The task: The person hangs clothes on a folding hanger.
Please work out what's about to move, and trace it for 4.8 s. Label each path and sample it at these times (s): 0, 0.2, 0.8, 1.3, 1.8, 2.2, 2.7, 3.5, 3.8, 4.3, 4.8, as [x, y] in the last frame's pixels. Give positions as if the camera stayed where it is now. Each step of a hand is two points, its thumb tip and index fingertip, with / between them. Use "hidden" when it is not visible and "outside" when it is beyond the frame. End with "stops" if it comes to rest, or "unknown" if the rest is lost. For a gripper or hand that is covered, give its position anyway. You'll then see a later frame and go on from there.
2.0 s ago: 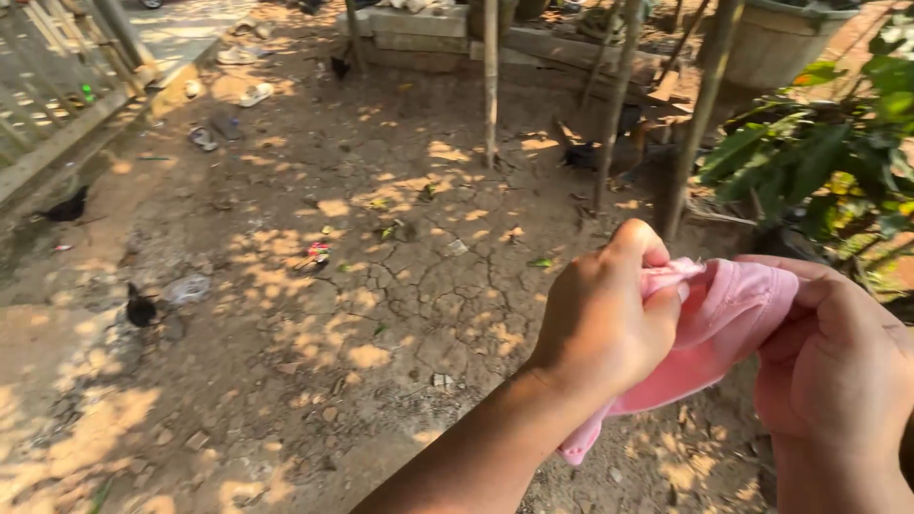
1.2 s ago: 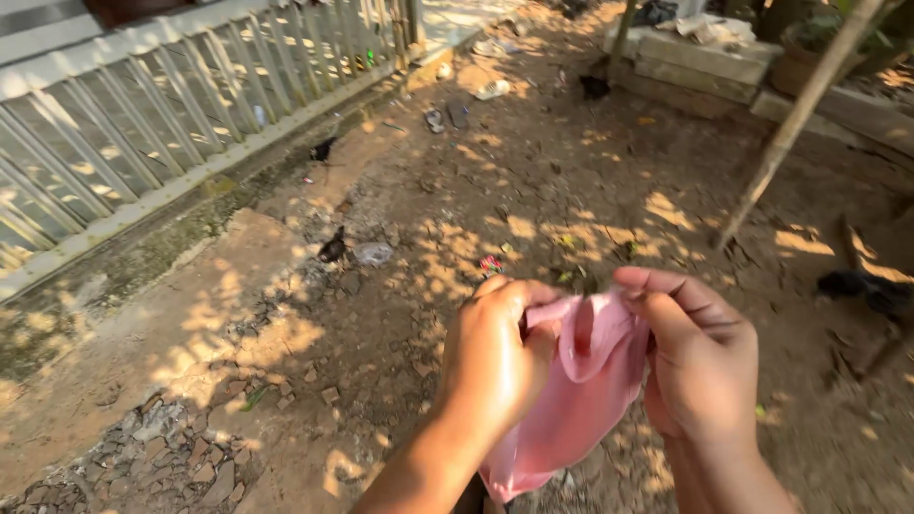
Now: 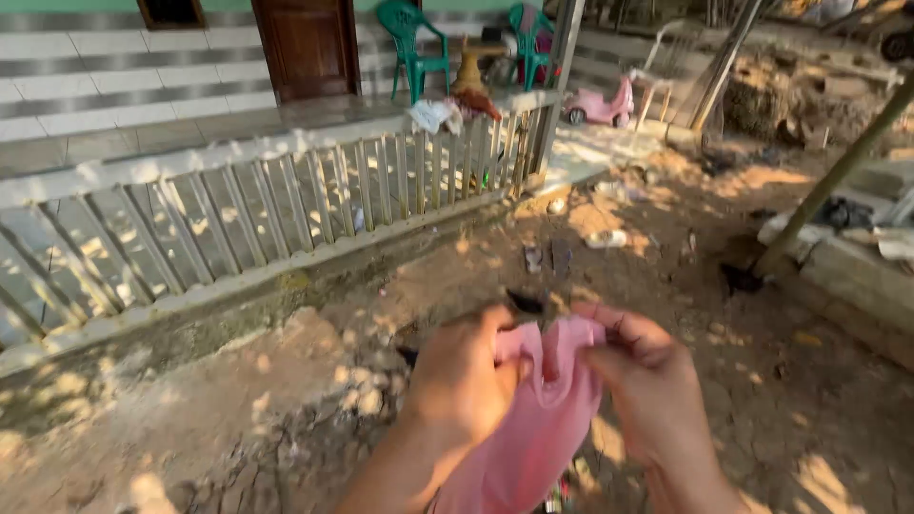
small pink garment: [543, 414] [532, 332] [517, 207] [504, 140] [478, 106] [447, 71] [417, 54] [395, 98] [396, 113] [411, 84] hidden
left hand: [528, 361]/[525, 323] [509, 299]/[505, 293] [499, 183]/[492, 173] [493, 121]/[486, 117] [473, 80]/[467, 85] [442, 58]/[436, 64] [413, 34]/[410, 39] [405, 110]/[398, 111] [407, 115]/[391, 114] [412, 91]/[377, 81] [403, 72]/[369, 63]
right hand: [588, 353]/[582, 314] [564, 313]/[565, 265] [538, 188]/[534, 185] [520, 121]/[515, 122] [490, 90]/[482, 90] [455, 62]/[450, 71] [424, 39]/[418, 45] [404, 125]/[399, 127] [409, 151]/[408, 159] [401, 103]/[383, 95] [378, 80]/[353, 73]

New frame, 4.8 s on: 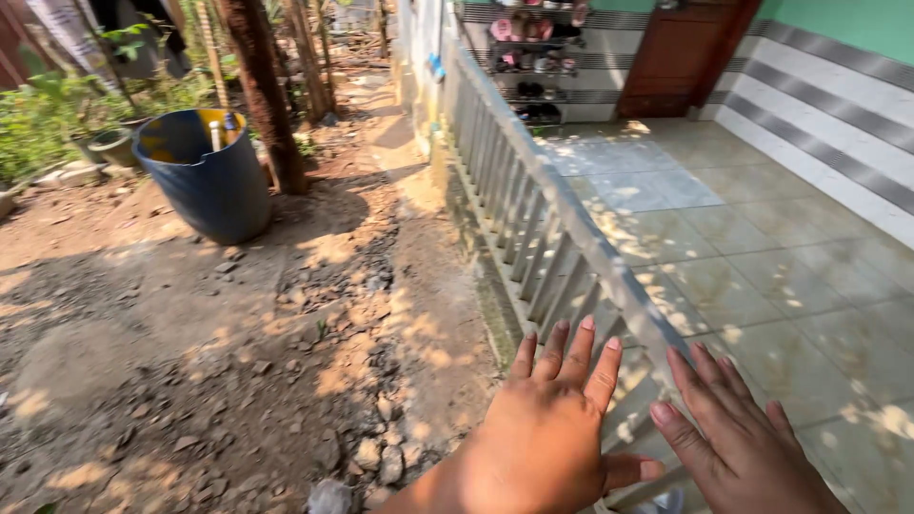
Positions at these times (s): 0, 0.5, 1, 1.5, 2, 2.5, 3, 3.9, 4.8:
left hand: [659, 477]/[607, 343] [414, 349]/[349, 261] [310, 322]/[224, 267] [253, 230]/[162, 167] [187, 218]/[79, 172] [3, 160]/outside outside outside outside
right hand: [667, 416]/[678, 351] [444, 324]/[448, 260] [326, 286]/[313, 227] [243, 214]/[224, 175] [180, 190]/[151, 157] [9, 137]/outside outside outside outside

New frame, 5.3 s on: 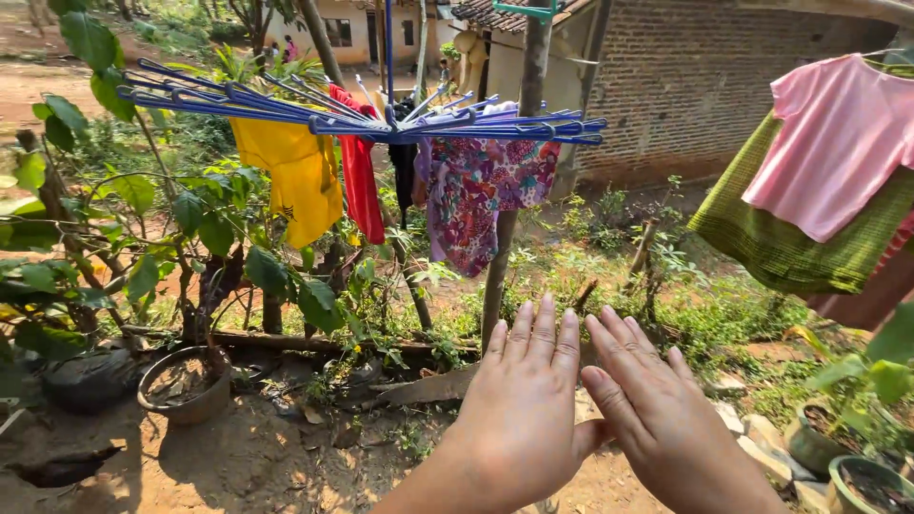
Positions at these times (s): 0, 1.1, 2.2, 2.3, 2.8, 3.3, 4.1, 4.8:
purple floral garment: [478, 193] [478, 193] [478, 193] [478, 193] [448, 142] [465, 113] [462, 115] [567, 162]
left hand: [613, 425]/[562, 313] [586, 187]/[570, 116] [580, 127]/[544, 73] [567, 136]/[525, 86] [518, 159]/[500, 130] [502, 151]/[479, 122] [496, 150]/[473, 125] [500, 177]/[487, 132]
right hand: [595, 385]/[592, 319] [585, 176]/[585, 169] [522, 139]/[519, 134] [507, 147]/[504, 143] [482, 156]/[481, 154] [488, 126]/[481, 121] [475, 118]/[472, 126] [623, 106]/[610, 101]

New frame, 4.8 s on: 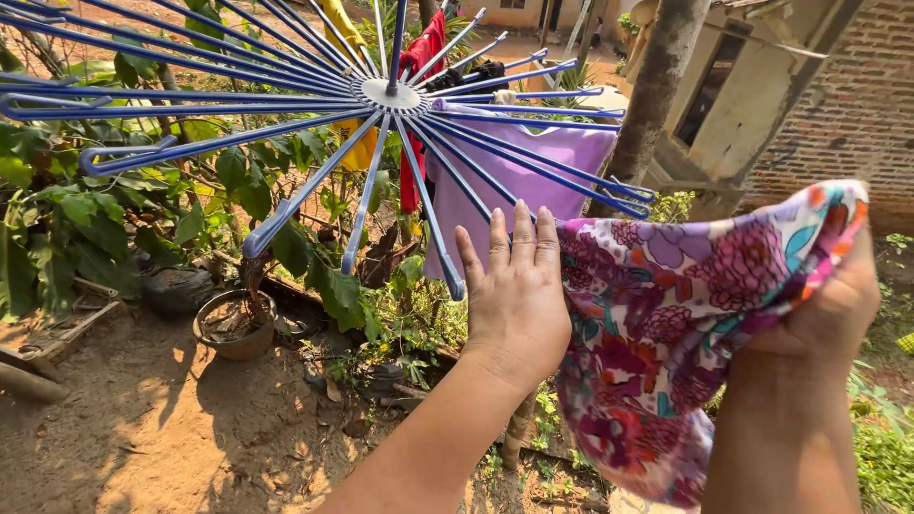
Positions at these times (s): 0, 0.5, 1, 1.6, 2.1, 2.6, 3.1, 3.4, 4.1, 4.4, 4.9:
purple floral garment: [671, 328] [617, 345] [617, 330] [627, 376] [658, 379] [614, 432] outside outside hidden hidden hidden
left hand: [544, 289]/[536, 208] [545, 283]/[539, 205] [552, 289]/[549, 217] [558, 288]/[562, 212] [605, 299]/[600, 194] [604, 396]/[615, 255] outside/[729, 361] outside unknown
right hand: [854, 202]/[821, 191] [591, 257]/[596, 248] [627, 237]/[626, 233] [646, 251]/[642, 253] [682, 262]/[671, 269] [649, 327]/[656, 327] [722, 475]/[730, 488] outside unknown

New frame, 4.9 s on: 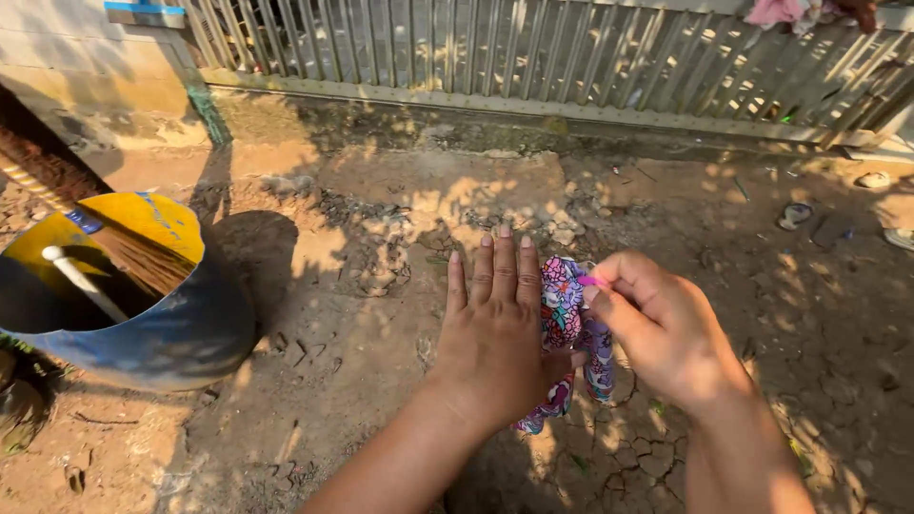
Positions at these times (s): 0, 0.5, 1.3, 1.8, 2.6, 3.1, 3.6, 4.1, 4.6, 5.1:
purple floral garment: [567, 336] [616, 286] [765, 220] [891, 160] [907, 59] [899, 12] outside outside outside outside
left hand: [582, 357]/[524, 236] [630, 291]/[612, 195] [778, 220]/[764, 160] [861, 168]/[852, 160] [888, 83]/[869, 77] [858, 65]/[833, 55] [840, 22]/[830, 24] outside outside [759, 31]/[745, 30]
right hand: [589, 299]/[599, 306] [654, 266]/[647, 268] [798, 216]/[791, 219] [876, 170]/[882, 169] [900, 72]/[896, 62] outside outside outside outside [803, 22]/[779, 28]

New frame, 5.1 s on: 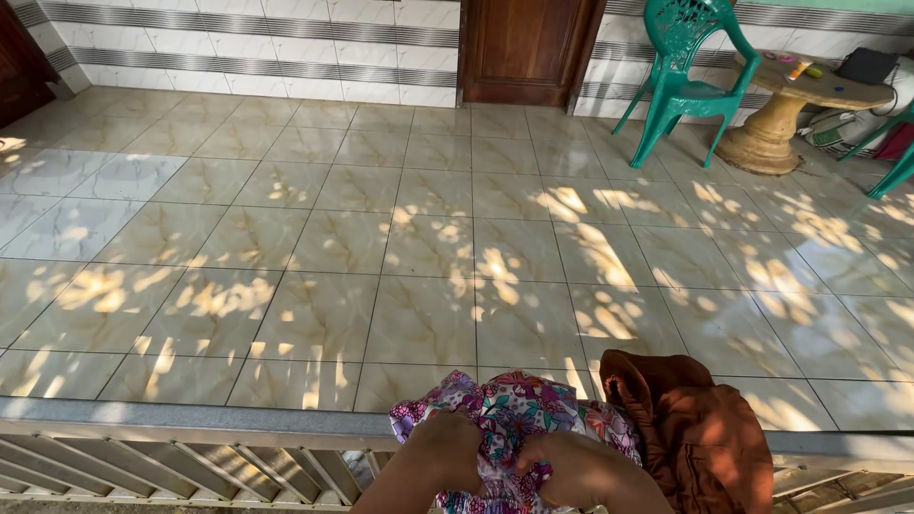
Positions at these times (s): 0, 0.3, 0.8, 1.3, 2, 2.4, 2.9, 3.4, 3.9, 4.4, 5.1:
purple floral garment: [514, 428] [512, 433] outside outside outside outside hidden hidden hidden hidden hidden
left hand: [474, 494]/[462, 461] [489, 483]/[468, 444] [525, 490]/[453, 396] outside outside unknown
right hand: [556, 498]/[523, 472] [546, 485]/[524, 470] [546, 464]/[543, 397] outside/[544, 458] outside outside unknown

